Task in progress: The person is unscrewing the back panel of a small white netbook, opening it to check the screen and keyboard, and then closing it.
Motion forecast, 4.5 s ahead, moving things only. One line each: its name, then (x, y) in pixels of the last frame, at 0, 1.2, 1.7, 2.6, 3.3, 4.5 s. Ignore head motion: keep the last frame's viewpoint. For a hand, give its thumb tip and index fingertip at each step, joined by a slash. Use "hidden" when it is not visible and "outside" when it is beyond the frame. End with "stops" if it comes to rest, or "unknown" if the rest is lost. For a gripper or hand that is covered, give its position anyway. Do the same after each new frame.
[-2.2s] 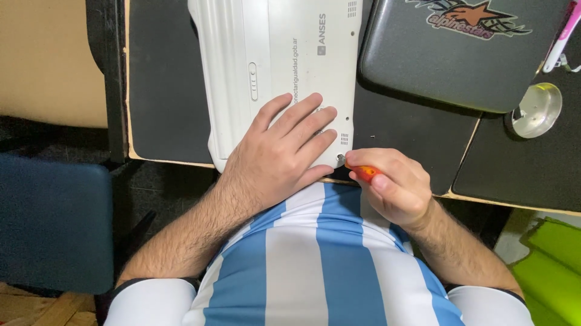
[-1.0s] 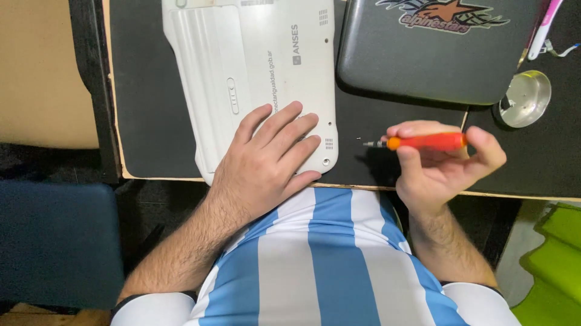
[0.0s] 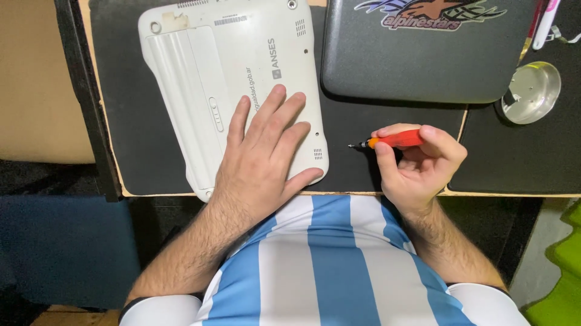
white netbook: (234, 96) (235, 104) (235, 104) (239, 106) stops
red and orange screwdriver: (390, 140) (358, 135) (346, 159) (336, 153) (328, 154) (326, 151)
left hand: (322, 168)/(302, 128) (310, 151)/(302, 158) (309, 149)/(304, 155) (307, 152)/(299, 145) stops
right hand: (383, 141)/(425, 136) (354, 140)/(395, 115) (337, 162)/(381, 162) (332, 152)/(357, 162) (326, 151)/(339, 160) (322, 158)/(336, 155)

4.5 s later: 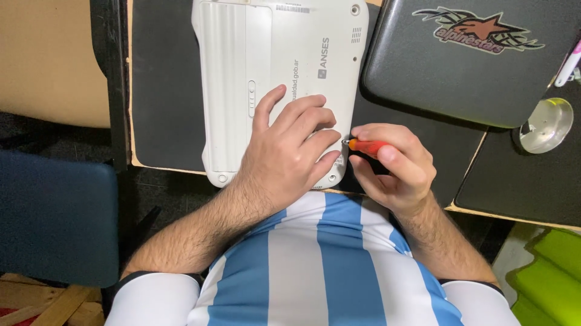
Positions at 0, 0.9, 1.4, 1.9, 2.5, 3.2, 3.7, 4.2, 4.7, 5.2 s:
left hand: (338, 147)/(332, 138) (336, 149)/(332, 139) (344, 148)/(337, 135) (335, 154)/(336, 133) (335, 152)/(337, 130) (339, 149)/(340, 127) (337, 155)/(340, 126) (338, 150)/(338, 123) (334, 155)/(341, 112) (337, 155)/(339, 107)
right hand: (356, 154)/(384, 152) (349, 160)/(377, 163) (346, 155)/(377, 167) (356, 145)/(371, 160) (358, 147)/(377, 161) (350, 152)/(376, 169) (357, 144)/(378, 158) (347, 157)/(384, 164) (352, 148)/(371, 164) (352, 156)/(379, 167)

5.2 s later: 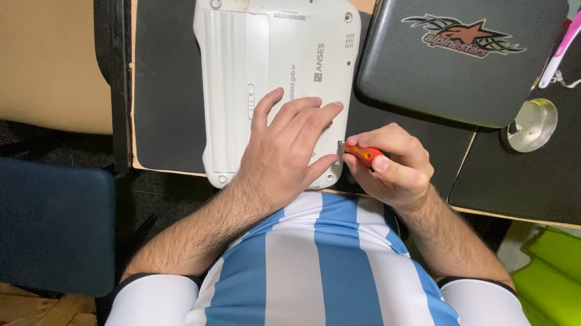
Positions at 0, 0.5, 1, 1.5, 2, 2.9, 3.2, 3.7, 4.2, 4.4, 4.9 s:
white netbook: (275, 92) (277, 91) (275, 105) (273, 105) (291, 108) (295, 106) (285, 110) (270, 102) (271, 100) (272, 97) (271, 104)
red and orange screwdriver: (360, 152) (360, 149) (425, 147) (420, 140) (497, 171) (577, 126) outside (423, 51) (418, 60) (419, 65) (407, 88)
left hand: (335, 155)/(336, 108) (333, 156)/(338, 108) (321, 178)/(326, 134) (324, 159)/(322, 135) (345, 113)/(335, 112) (345, 115)/(332, 123) (338, 124)/(339, 110) (359, 104)/(363, 80) (354, 95)/(351, 84) (356, 93)/(351, 86) (330, 129)/(352, 67)
right hand: (349, 154)/(376, 163) (354, 142)/(371, 154) (417, 153)/(466, 143) (410, 152)/(452, 130) (478, 175)/(536, 170) (558, 128)/outside (574, 123)/outside (413, 60)/(480, 27) (407, 73)/(477, 46) (400, 77)/(477, 57) (390, 101)/(460, 85)

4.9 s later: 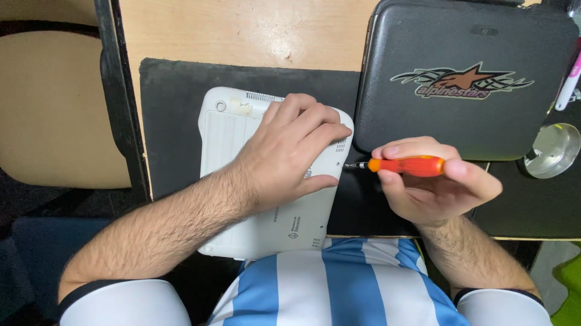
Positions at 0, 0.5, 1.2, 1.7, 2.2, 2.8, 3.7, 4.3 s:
red and orange screwdriver: (399, 166) (370, 169) (366, 170) (363, 174) (361, 176) (360, 174) (354, 178) (355, 179)
right hand: (385, 172)/(450, 173) (358, 169)/(398, 175) (353, 168)/(389, 172) (351, 172)/(382, 182) (349, 174)/(379, 187) (348, 171)/(379, 185) (343, 178)/(370, 190) (344, 185)/(367, 191)

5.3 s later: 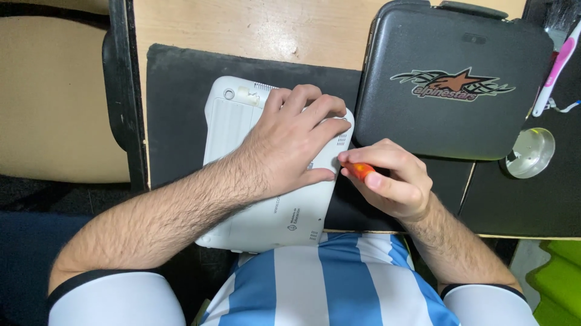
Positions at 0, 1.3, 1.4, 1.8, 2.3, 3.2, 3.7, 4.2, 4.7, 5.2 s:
white netbook: (273, 167) (273, 167) (273, 167) (273, 167) (273, 167) (273, 167) (271, 168) (273, 175) (264, 176) (248, 159)
red and orange screwdriver: (359, 168) (361, 169) (359, 167) (360, 169) (360, 168) (358, 169) (356, 172) (431, 184) (530, 195) (569, 187)
left hand: (334, 177)/(343, 126) (334, 179)/(342, 127) (332, 178)/(341, 127) (332, 178)/(343, 126) (332, 178)/(343, 125) (334, 177)/(342, 127) (334, 177)/(341, 129) (338, 227)/(323, 160) (296, 232)/(334, 185) (270, 135)/(209, 87)
right hand: (344, 166)/(367, 177) (347, 169)/(376, 178) (352, 172)/(377, 177) (349, 165)/(372, 178) (352, 172)/(378, 178) (345, 167)/(367, 176) (341, 167)/(366, 179) (422, 184)/(441, 165) (524, 192)/(542, 188) (514, 217)/(456, 209)

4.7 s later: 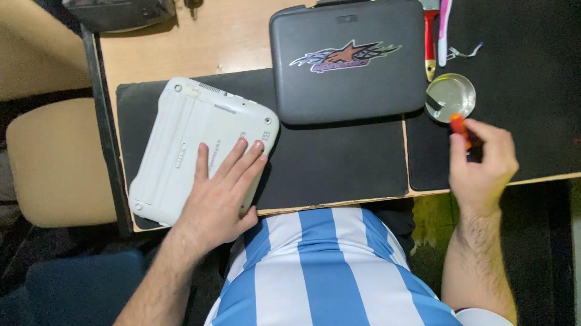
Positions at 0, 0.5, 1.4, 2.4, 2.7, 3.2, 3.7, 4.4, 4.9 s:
white netbook: (203, 158) (195, 151) (181, 118) (188, 117) (188, 117) (192, 116) (186, 114) (173, 89) (183, 89)
red and orange screwdriver: (460, 132) (498, 117) stops
left hand: (251, 211)/(264, 156) (207, 127)/(152, 98) (85, 87)/(133, 80) (127, 118)/(98, 84) (188, 152)/(147, 100) (172, 198)/(149, 137) (98, 196)/(117, 131) (35, 46)/(78, 57) (183, 126)/(165, 80)
right hand: (459, 133)/(469, 122) (425, 145)/(394, 162) (215, 201)/(204, 146) (193, 175)/(200, 172) (223, 163)/(221, 152) (278, 145)/(277, 143) (286, 152)/(275, 142) (283, 155)/(273, 145) (229, 180)/(215, 121)

